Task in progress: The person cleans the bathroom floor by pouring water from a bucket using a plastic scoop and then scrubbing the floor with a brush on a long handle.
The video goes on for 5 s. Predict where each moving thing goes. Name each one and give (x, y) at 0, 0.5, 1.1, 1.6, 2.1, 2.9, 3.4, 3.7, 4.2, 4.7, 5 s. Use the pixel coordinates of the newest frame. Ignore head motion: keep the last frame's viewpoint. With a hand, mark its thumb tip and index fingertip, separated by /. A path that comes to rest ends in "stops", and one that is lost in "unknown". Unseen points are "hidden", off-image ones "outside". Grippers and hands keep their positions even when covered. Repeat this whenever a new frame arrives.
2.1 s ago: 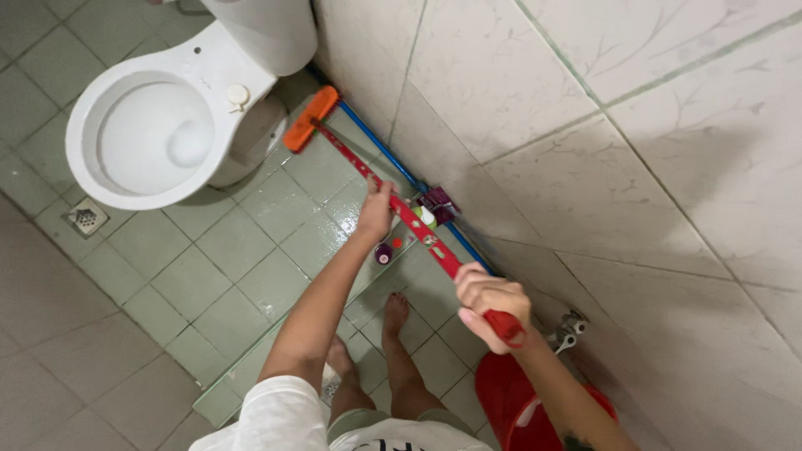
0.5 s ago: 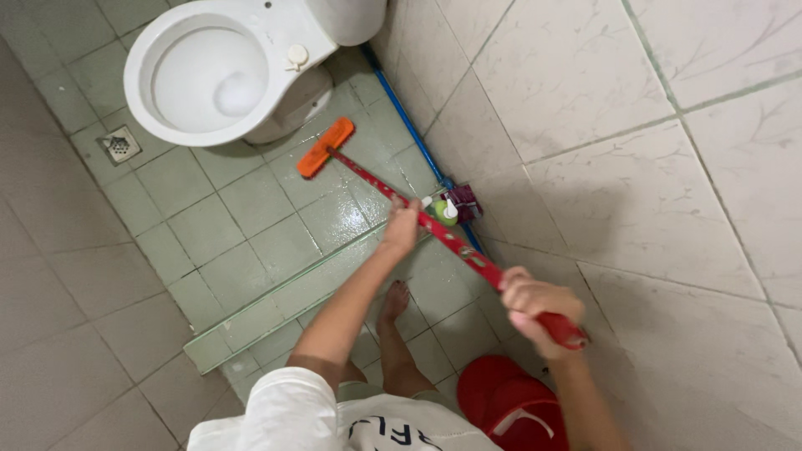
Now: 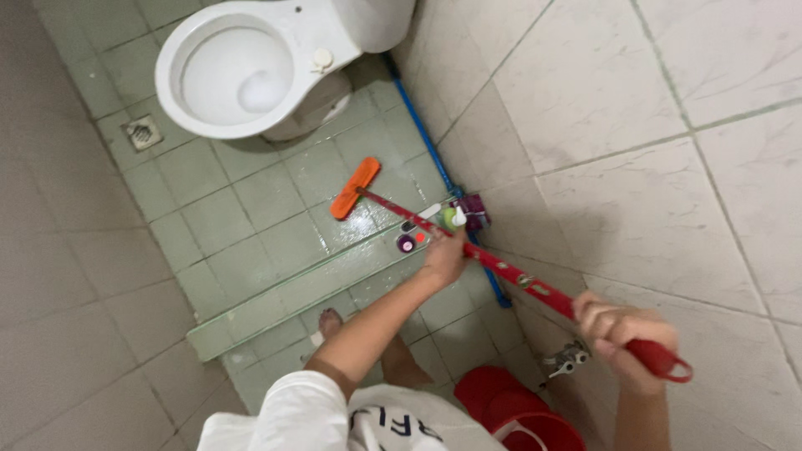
orange floor brush with long red handle: (474, 252) (397, 223) (446, 234) (394, 227) (465, 225) (475, 231) (408, 215) (348, 225) (471, 209) (331, 226) (233, 249)
left hand: (465, 259)/(459, 229) (398, 227)/(390, 209) (440, 236)/(434, 218) (389, 228)/(386, 217) (449, 226)/(446, 212) (467, 238)/(458, 222) (404, 221)/(396, 214) (349, 231)/(343, 217) (469, 210)/(459, 204) (341, 223)/(338, 215) (256, 247)/(249, 229)
right hand: (599, 346)/(619, 355) (465, 297)/(486, 301) (567, 299)/(589, 308) (466, 288)/(490, 294) (582, 289)/(594, 295) (589, 304)/(612, 311) (499, 250)/(521, 249) (404, 257)/(431, 255) (582, 260)/(605, 264) (376, 276)/(396, 273) (238, 311)/(256, 310)

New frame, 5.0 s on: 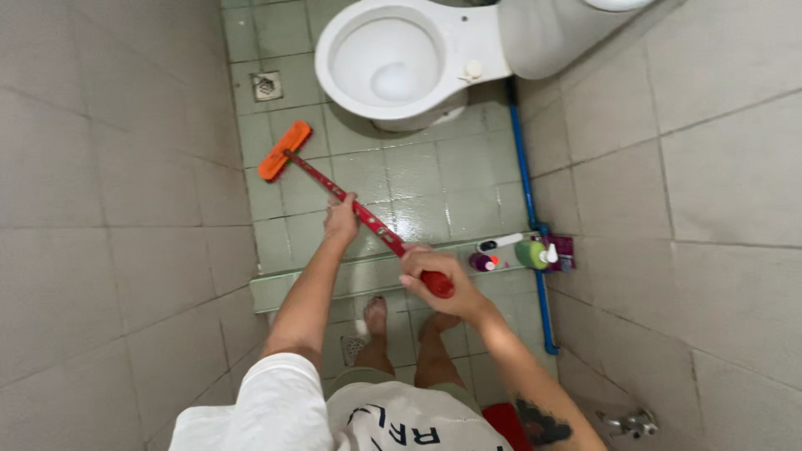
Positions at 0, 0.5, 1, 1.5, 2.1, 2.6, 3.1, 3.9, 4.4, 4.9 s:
orange floor brush with long red handle: (363, 214) (441, 248) (359, 238) (454, 250) (432, 247) (435, 249) (569, 234) (412, 250) (386, 246) (452, 234)
left hand: (358, 217)/(356, 198) (439, 251)/(430, 238) (364, 240)/(357, 224) (444, 251)/(436, 240) (422, 247)/(414, 237) (422, 253)/(414, 238) (546, 238)/(539, 229) (395, 251)/(390, 234) (374, 244)/(366, 225) (446, 238)/(439, 223)
right hand: (402, 280)/(419, 285) (526, 313)/(545, 326) (413, 307)/(434, 309) (556, 313)/(580, 311) (527, 287)/(547, 281) (540, 286)/(562, 284) (756, 288)/(784, 290) (498, 300)/(521, 298) (462, 296)/(486, 295) (558, 270)/(585, 272)

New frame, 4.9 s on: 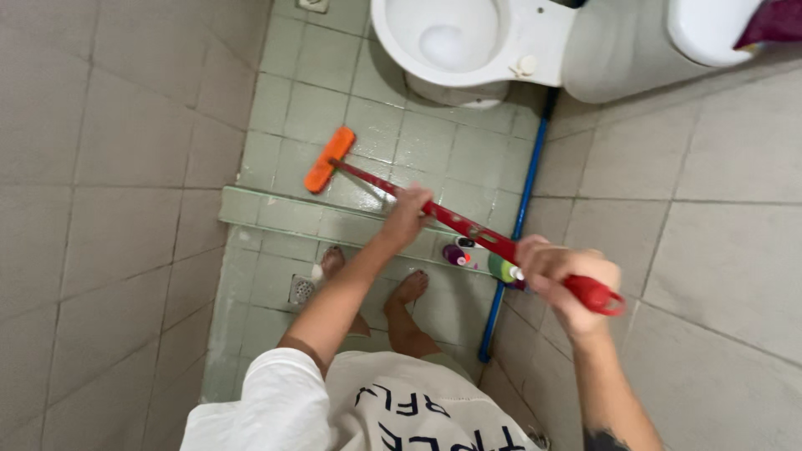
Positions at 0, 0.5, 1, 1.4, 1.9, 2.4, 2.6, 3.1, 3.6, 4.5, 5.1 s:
orange floor brush with long red handle: (441, 214) (518, 257) (549, 268) (517, 252) (558, 269) (513, 260) (515, 261) (577, 280) (526, 261) (600, 290) (435, 232)
left hand: (430, 218)/(430, 200) (497, 252)/(493, 246) (537, 274)/(528, 265) (502, 258)/(492, 253) (542, 279)/(535, 269) (494, 262)/(481, 259) (493, 263)/(487, 264) (550, 283)/(543, 277) (494, 266)/(489, 260) (573, 292)/(564, 284) (431, 243)/(429, 237)
right hand: (532, 284)/(557, 296) (576, 322)/(591, 315) (598, 275)/(604, 304) (581, 247)/(586, 284) (619, 267)/(622, 301) (578, 264)/(585, 297) (583, 268)/(587, 306) (649, 288)/(652, 327) (605, 269)/(622, 304) (678, 304)/(700, 346) (455, 228)/(478, 261)

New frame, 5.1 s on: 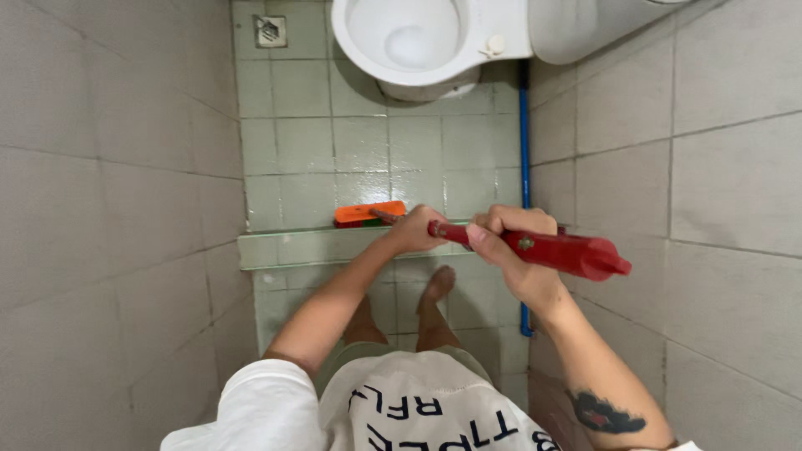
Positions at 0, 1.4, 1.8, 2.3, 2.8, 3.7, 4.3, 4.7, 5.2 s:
orange floor brush with long red handle: (449, 232) (424, 227) (390, 227) (396, 220) (382, 226) (310, 245) (317, 256) (445, 259) (411, 256)
left hand: (445, 240)/(441, 235) (448, 235)/(437, 233) (413, 231)/(404, 228) (405, 222)/(396, 227) (415, 230)/(404, 230) (361, 242)/(348, 243) (341, 255)/(334, 250) (453, 261)/(448, 254) (409, 261)/(408, 255)
right hand: (474, 229)/(505, 255) (392, 228)/(416, 249) (371, 229)/(395, 247) (392, 217)/(420, 238) (352, 226)/(373, 244) (233, 258)/(250, 282) (279, 272)/(299, 293) (434, 279)/(453, 303) (408, 287)/(435, 303)

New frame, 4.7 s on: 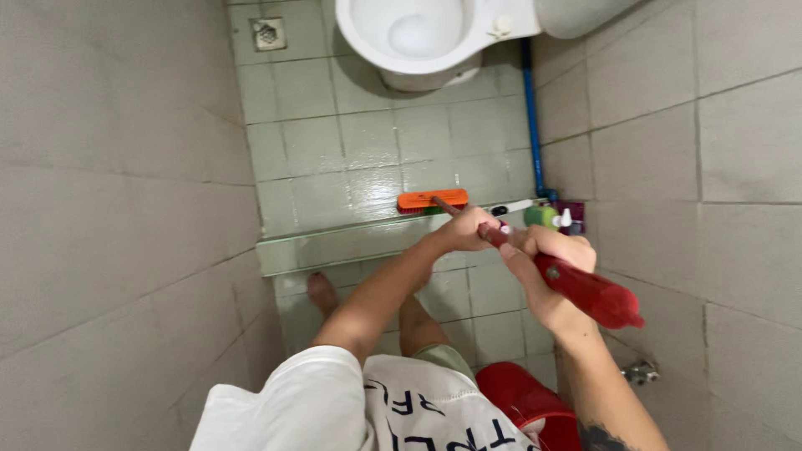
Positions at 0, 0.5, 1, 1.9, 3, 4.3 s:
orange floor brush with long red handle: (494, 236) (459, 237) (545, 228) (476, 204) (534, 153) (468, 142)
left hand: (491, 243)/(485, 236) (446, 247)/(444, 241) (521, 238)/(519, 233) (466, 200)/(453, 203) (526, 164)/(515, 163) (465, 152)/(452, 156)
right hand: (507, 247)/(531, 267) (486, 255)/(515, 268) (589, 240)/(614, 253) (530, 255)/(556, 261) (653, 170)/(653, 192) (550, 151)/(569, 174)

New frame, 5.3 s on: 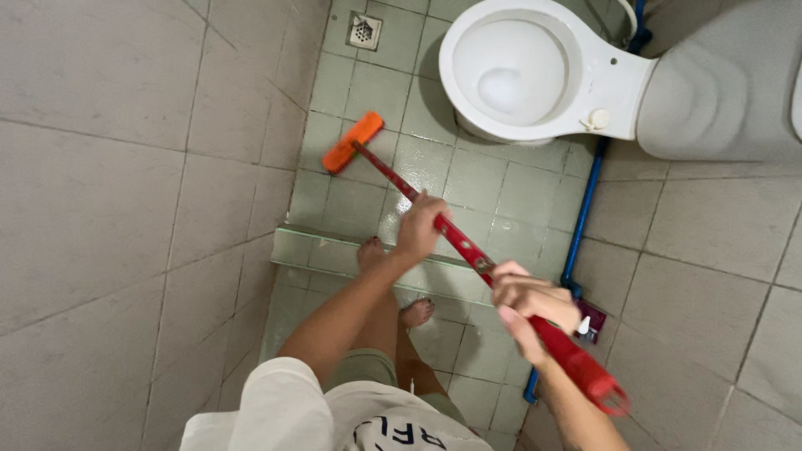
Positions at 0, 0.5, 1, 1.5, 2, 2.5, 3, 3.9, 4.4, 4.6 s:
orange floor brush with long red handle: (449, 231) (471, 217) (453, 178) (452, 174) (454, 88) (507, 31) outside outside outside outside
left hand: (443, 217)/(444, 214) (466, 207)/(465, 207) (456, 170)/(451, 168) (462, 179)/(454, 178) (454, 107)/(453, 104) (488, 69)/(487, 68) (472, 25)/(463, 28) (447, 51)/(457, 48) (452, 39)/(463, 31) (463, 31)/(460, 32)
right hand: (501, 306)/(522, 327) (528, 284)/(548, 309) (473, 231)/(484, 251) (465, 207)/(481, 233) (471, 102)/(483, 122) outside/(594, 17) outside outside outside outside

